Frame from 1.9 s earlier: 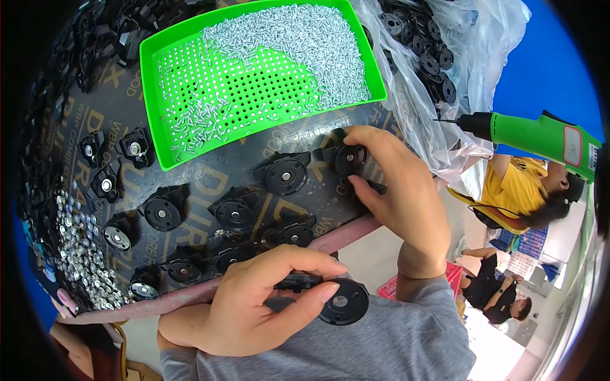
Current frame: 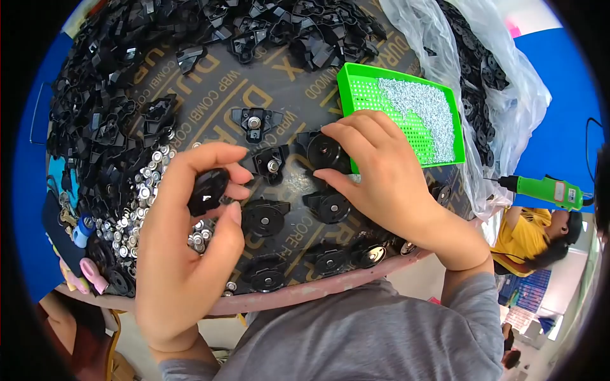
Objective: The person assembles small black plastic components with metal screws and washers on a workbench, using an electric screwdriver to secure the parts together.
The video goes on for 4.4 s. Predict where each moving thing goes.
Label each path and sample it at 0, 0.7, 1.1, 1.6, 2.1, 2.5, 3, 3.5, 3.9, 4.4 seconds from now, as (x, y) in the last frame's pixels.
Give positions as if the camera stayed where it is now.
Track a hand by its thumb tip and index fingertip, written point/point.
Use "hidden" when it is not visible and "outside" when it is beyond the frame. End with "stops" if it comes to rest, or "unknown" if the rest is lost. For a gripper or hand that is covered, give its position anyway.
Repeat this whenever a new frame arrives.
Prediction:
black plastic disc: (326, 150) (321, 144) (319, 139) (320, 137) (316, 136) stops
black plastic disc: (208, 191) (210, 175) (219, 171) (215, 173) (220, 172) (239, 170) (263, 207) (291, 162) (273, 166) (269, 171)
left hand: (231, 210)/(230, 154) (226, 188)/(223, 131) (235, 182)/(230, 126) (233, 175)/(237, 136) (238, 176)/(238, 133) (262, 188)/(251, 137) (260, 211)/(261, 213) (224, 166)/(221, 157) (242, 169)/(236, 167) (244, 170)/(240, 175)
right hand: (333, 172)/(330, 131) (330, 165)/(328, 123) (328, 160)/(324, 120) (331, 157)/(323, 115) (322, 154)/(319, 114) (281, 179)/(278, 145) (295, 234)/(298, 219) (310, 188)/(287, 136) (296, 188)/(265, 147) (294, 188)/(264, 153)

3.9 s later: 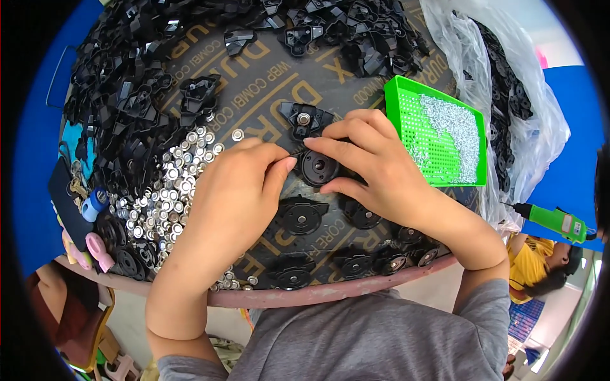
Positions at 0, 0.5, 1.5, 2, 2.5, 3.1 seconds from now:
black plastic disc: hidden hidden hidden (500, 78) (327, 134) (313, 100)
left hand: (285, 162)/(277, 160) (287, 164)/(280, 168) (250, 130)/(251, 116) (246, 129)/(251, 116) (289, 139)/(305, 131) (262, 117)/(268, 84)
right hand: (334, 190)/(314, 144) (333, 190)/(312, 150) (506, 124)/(513, 119) (504, 85)/(502, 85) (342, 149)/(369, 132) (312, 125)/(316, 75)

